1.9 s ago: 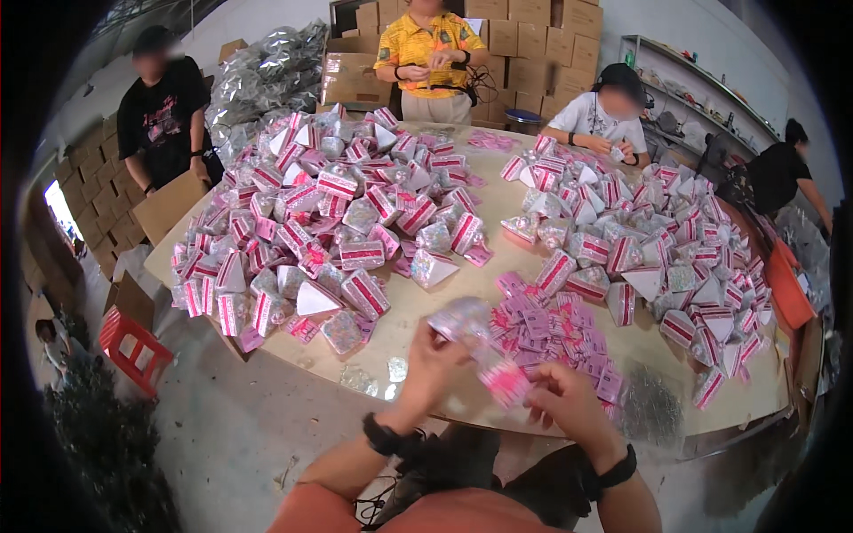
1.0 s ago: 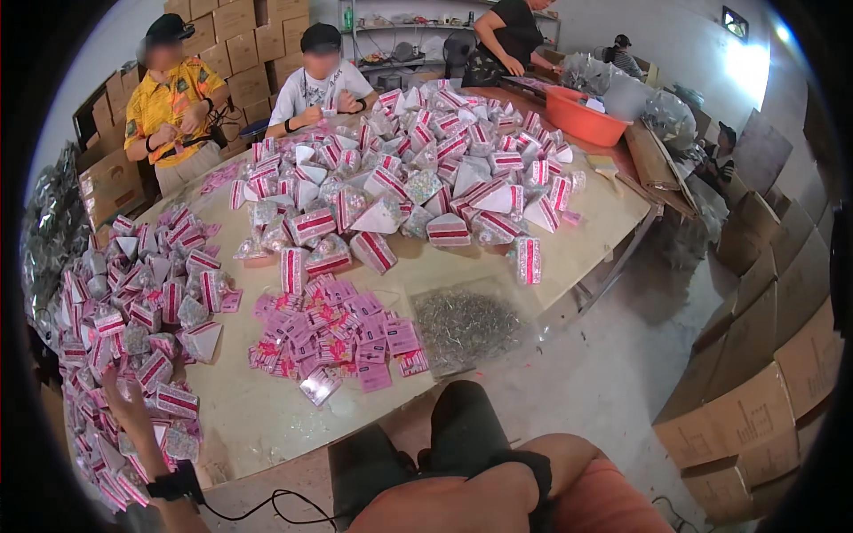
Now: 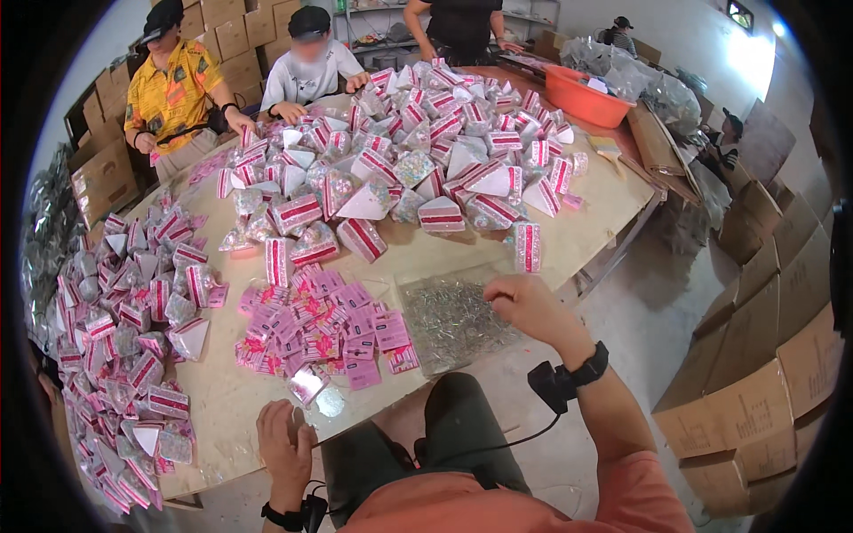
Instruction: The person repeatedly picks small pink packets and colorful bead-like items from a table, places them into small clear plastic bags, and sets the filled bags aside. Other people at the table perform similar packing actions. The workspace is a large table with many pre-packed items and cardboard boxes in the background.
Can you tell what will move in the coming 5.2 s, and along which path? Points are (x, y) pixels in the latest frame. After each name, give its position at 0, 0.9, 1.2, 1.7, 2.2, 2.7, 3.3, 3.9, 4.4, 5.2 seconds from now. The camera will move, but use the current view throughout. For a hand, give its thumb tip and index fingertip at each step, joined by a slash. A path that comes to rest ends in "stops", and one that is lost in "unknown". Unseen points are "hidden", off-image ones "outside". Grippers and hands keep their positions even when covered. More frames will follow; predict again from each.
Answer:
left hand: (300, 431)/(290, 410) (307, 428)/(297, 409) (317, 425)/(306, 405) (316, 421)/(306, 402) (348, 361)/(332, 342) (301, 314)/(302, 321) (276, 289)/(280, 300) (264, 282)/(266, 290) (274, 288)/(273, 294) (296, 293)/(288, 292)
right hand: (495, 303)/(486, 295) (484, 296)/(486, 287) (485, 298)/(479, 287) (478, 295)/(471, 293) (477, 294)/(475, 298) (479, 285)/(476, 286) (471, 285)/(471, 282) (470, 284)/(472, 281) (465, 287)/(468, 283) (476, 288)/(481, 284)

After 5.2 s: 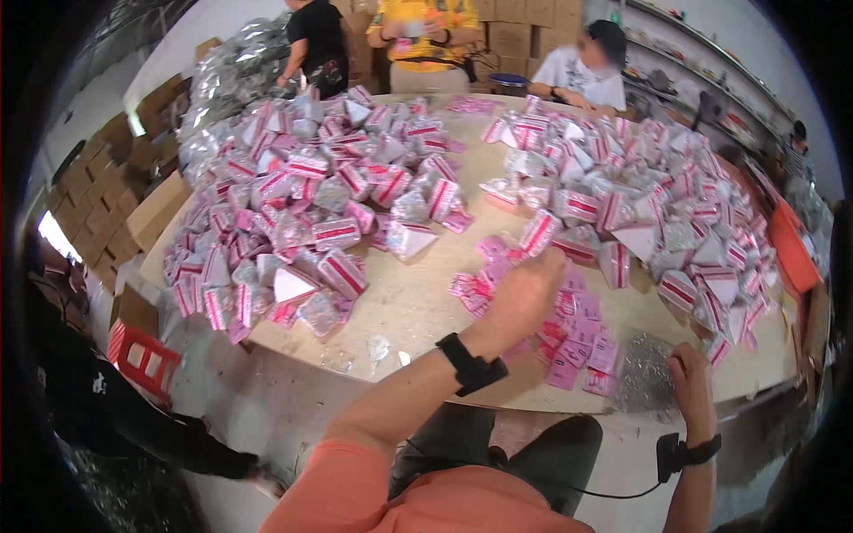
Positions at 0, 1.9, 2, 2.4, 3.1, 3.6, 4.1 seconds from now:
pink paper tag: hidden (555, 307) (556, 306) (546, 307) (567, 351) (569, 357) (557, 354)
left hand: (559, 272)/(553, 267) (552, 267)/(546, 266) (554, 269)/(548, 268) (536, 264)/(533, 275) (567, 318)/(562, 320) (566, 323)/(563, 324) (550, 325)/(558, 312)
right hand: (673, 361)/(678, 360) (569, 341)/(572, 335) (563, 340)/(566, 335) (566, 326)/(569, 323) (587, 310)/(585, 310) (585, 323)/(582, 314) (568, 320)/(561, 330)

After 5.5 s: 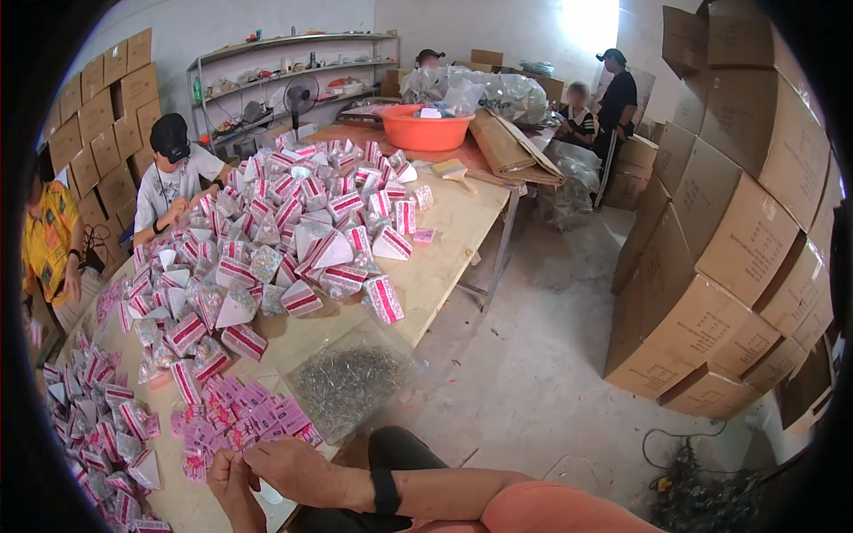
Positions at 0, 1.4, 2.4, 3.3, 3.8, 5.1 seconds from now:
bagged cake-slice ornament with sprinkles: (301, 298) (301, 298) hidden (237, 431) (247, 456) (191, 491)
pink paper tag: hidden hidden hidden (406, 430) (324, 483) hidden
left hand: (235, 453)/(243, 468) (277, 467)/(285, 477) (313, 309)/(308, 291) (211, 453)/(211, 435) (254, 486)/(246, 452) (232, 503)/(187, 494)
right hand: (259, 473)/(259, 467) (295, 475)/(292, 469) (377, 440)/(370, 442) (359, 418)/(356, 419) (281, 455)/(273, 459) (227, 496)/(222, 492)

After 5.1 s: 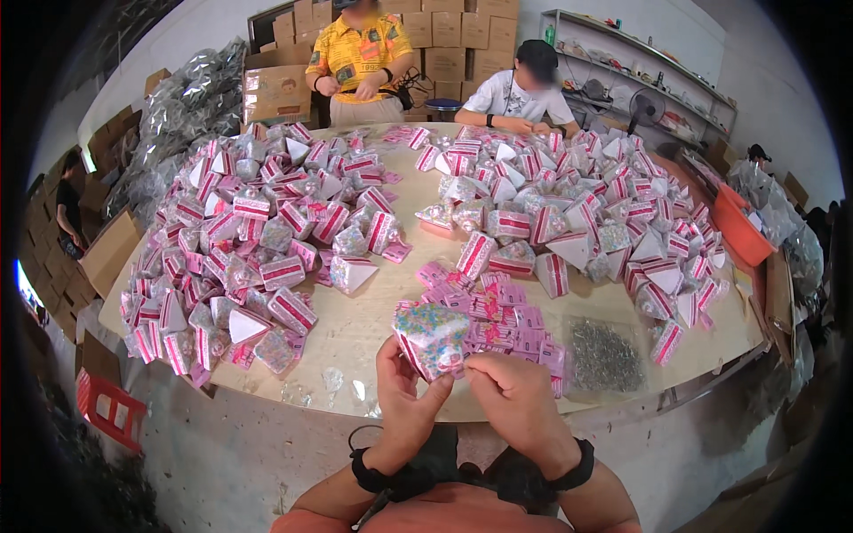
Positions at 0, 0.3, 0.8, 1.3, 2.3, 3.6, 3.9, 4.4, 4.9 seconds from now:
bagged cake-slice ornament with sprinkles: (432, 338) (434, 339) (439, 339) (454, 342) hidden hidden hidden hidden hidden
left hand: (453, 377)/(406, 331) (455, 378)/(407, 332) (459, 379)/(410, 332) (468, 376)/(426, 335) (310, 323)/(282, 298) (432, 403)/(437, 380) (456, 395)/(454, 376) (457, 396)/(455, 379) (456, 396)/(453, 383)
right hand: (475, 374)/(470, 366) (477, 369)/(470, 364) (481, 368)/(475, 363) (487, 366)/(489, 347) (480, 391)/(473, 388) (596, 360)/(593, 347) (623, 358)/(619, 351) (633, 341)/(627, 333) (635, 347)/(629, 346)

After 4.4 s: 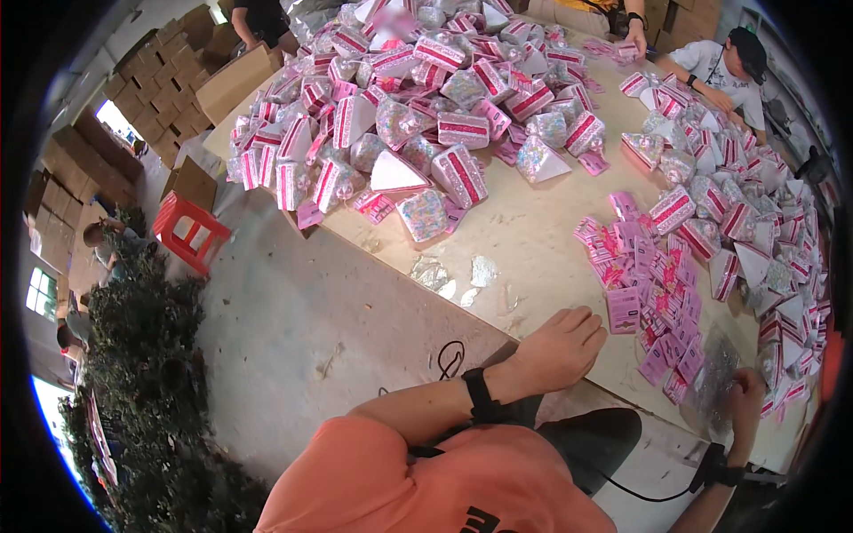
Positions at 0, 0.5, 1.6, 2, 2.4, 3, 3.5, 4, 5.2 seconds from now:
pink paper tag: (622, 310) (622, 310) (622, 310) (622, 310) (622, 311) (618, 269) (654, 351) (672, 387) (645, 427)
left hand: (589, 353)/(599, 335) (589, 353)/(594, 339) (625, 377)/(636, 361) (616, 385)/(628, 372) (614, 323)/(622, 282) (609, 275)/(612, 275) (645, 344)/(647, 341) (661, 365)/(670, 344) (656, 379)/(660, 358)
right hand: (738, 388)/(738, 376) (735, 394)/(731, 389) (739, 386)/(738, 390) (737, 386)/(735, 383) (729, 395)/(727, 398) (723, 389)/(725, 387) (671, 363)/(670, 360) (676, 367)/(676, 359) (661, 383)/(649, 379)

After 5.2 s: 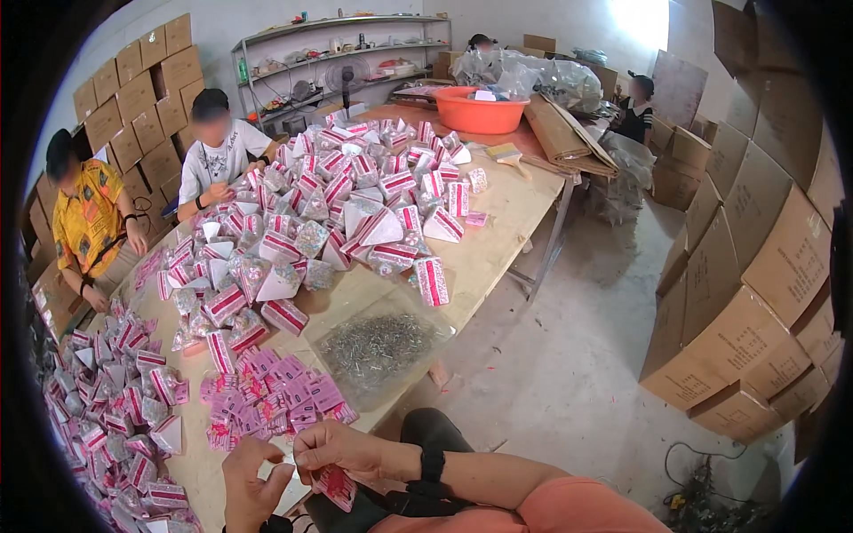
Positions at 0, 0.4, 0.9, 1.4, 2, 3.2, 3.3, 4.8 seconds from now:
bagged cake-slice ornament with candy swirl: (431, 281) (431, 281) (431, 281) (431, 281) (447, 295) (297, 388) (290, 394) (225, 459)
left hand: (292, 467)/(279, 457) (302, 448)/(294, 457) (327, 428)/(330, 445) (402, 280)/(414, 265) (440, 290)/(454, 271) (317, 402)/(289, 377) (313, 407)/(279, 382) (262, 465)/(205, 455)
right hand: (299, 462)/(300, 466) (308, 460)/(290, 440) (345, 441)/(340, 432) (437, 402)/(435, 393) (489, 400)/(483, 394) (364, 418)/(353, 405) (354, 421)/(342, 408) (264, 475)/(255, 467)

